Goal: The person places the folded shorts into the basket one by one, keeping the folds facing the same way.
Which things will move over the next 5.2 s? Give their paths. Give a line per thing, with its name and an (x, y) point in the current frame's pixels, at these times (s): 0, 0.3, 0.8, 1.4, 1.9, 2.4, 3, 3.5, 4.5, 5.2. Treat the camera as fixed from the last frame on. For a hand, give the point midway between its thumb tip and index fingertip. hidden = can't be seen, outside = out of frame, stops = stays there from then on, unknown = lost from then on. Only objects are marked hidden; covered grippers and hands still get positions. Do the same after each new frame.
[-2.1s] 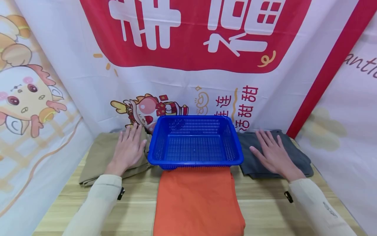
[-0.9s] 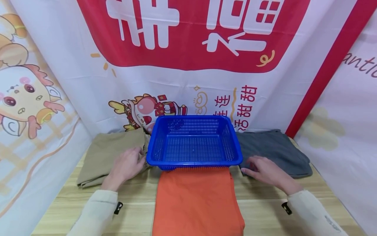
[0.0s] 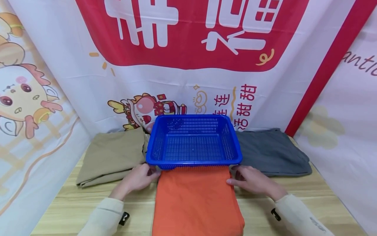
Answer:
orange folded shorts: (197, 203) (197, 203) (197, 203) (198, 203) (197, 204) (198, 205) (199, 206) (199, 195) (197, 136) (199, 128)
left hand: (154, 174) (163, 177) (166, 180) (166, 181) (168, 181) (168, 186) (173, 187) (171, 171) (166, 111) (167, 108)
right hand: (226, 178) (221, 177) (218, 176) (218, 179) (215, 178) (216, 186) (218, 189) (222, 176) (226, 126) (223, 116)

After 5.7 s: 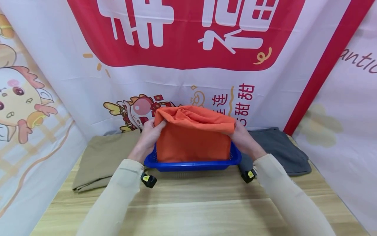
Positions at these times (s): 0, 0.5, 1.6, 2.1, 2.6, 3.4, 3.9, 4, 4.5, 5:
orange folded shorts: (194, 136) (192, 139) (192, 141) (191, 141) (191, 142) stops
left hand: (165, 120) (167, 124) (166, 131) (163, 134) (161, 137) (172, 146) (172, 147) (172, 146) (173, 141) (168, 142)
right hand: (214, 121) (210, 126) (209, 127) (206, 131) (207, 135) unknown

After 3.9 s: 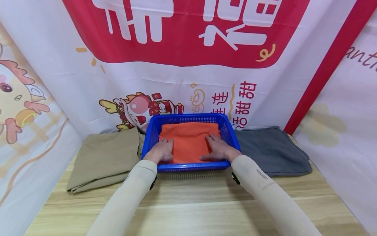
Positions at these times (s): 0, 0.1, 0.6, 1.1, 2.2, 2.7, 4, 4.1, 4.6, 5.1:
khaki folded shorts: (105, 159) (105, 159) (105, 159) (105, 159) (105, 159) (105, 159) (107, 163) (107, 165) (107, 173) (106, 174)
left hand: (170, 147) (171, 146) (172, 141) (166, 143) (128, 146) (108, 151) (116, 164) (117, 166) (116, 175) (135, 165)
right hand: (199, 145) (199, 145) (202, 145) (208, 153) (232, 144) (231, 148) stops

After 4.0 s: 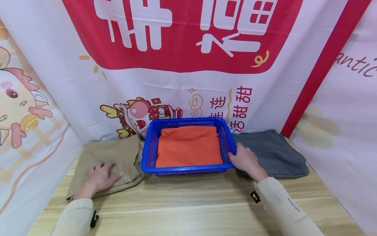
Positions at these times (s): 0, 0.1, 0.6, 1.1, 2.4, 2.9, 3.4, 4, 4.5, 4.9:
khaki folded shorts: (108, 166) (108, 168) (107, 176) (107, 177) (106, 189) (107, 197) (109, 203) (116, 205) stops
left hand: (117, 167) (117, 168) (117, 178) (135, 168) (139, 181) (139, 189) (142, 199) (147, 202) (125, 180) (111, 172)

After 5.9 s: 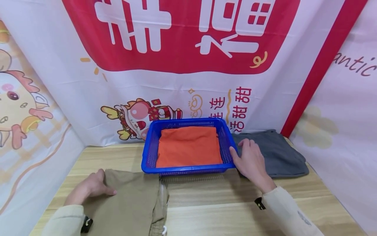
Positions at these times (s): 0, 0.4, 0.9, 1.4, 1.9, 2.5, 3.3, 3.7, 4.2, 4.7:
khaki folded shorts: (124, 208) (131, 211) (149, 213) (162, 214) (166, 215) (175, 210) (185, 190) (191, 158) (193, 133) (193, 135)
left hand: (108, 184) (112, 186) (126, 189) (137, 192) (138, 196) (149, 196) (153, 169) (155, 140) (156, 118) (158, 120)
right hand: (232, 148) (208, 172) (186, 188) (186, 195) (190, 205) (196, 194) (210, 168) (221, 139) (225, 118) (220, 120)

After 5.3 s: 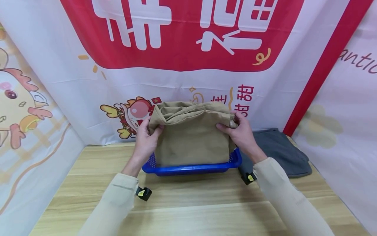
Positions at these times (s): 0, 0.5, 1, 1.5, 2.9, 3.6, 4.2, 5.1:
khaki folded shorts: (192, 135) (191, 137) (192, 140) (192, 141) (189, 142) stops
left hand: (159, 120) (159, 122) (158, 124) (158, 128) (160, 131) (175, 137) unknown
right hand: (217, 120) (215, 123) (215, 126) (214, 127) (212, 126) (200, 135) (199, 140) unknown

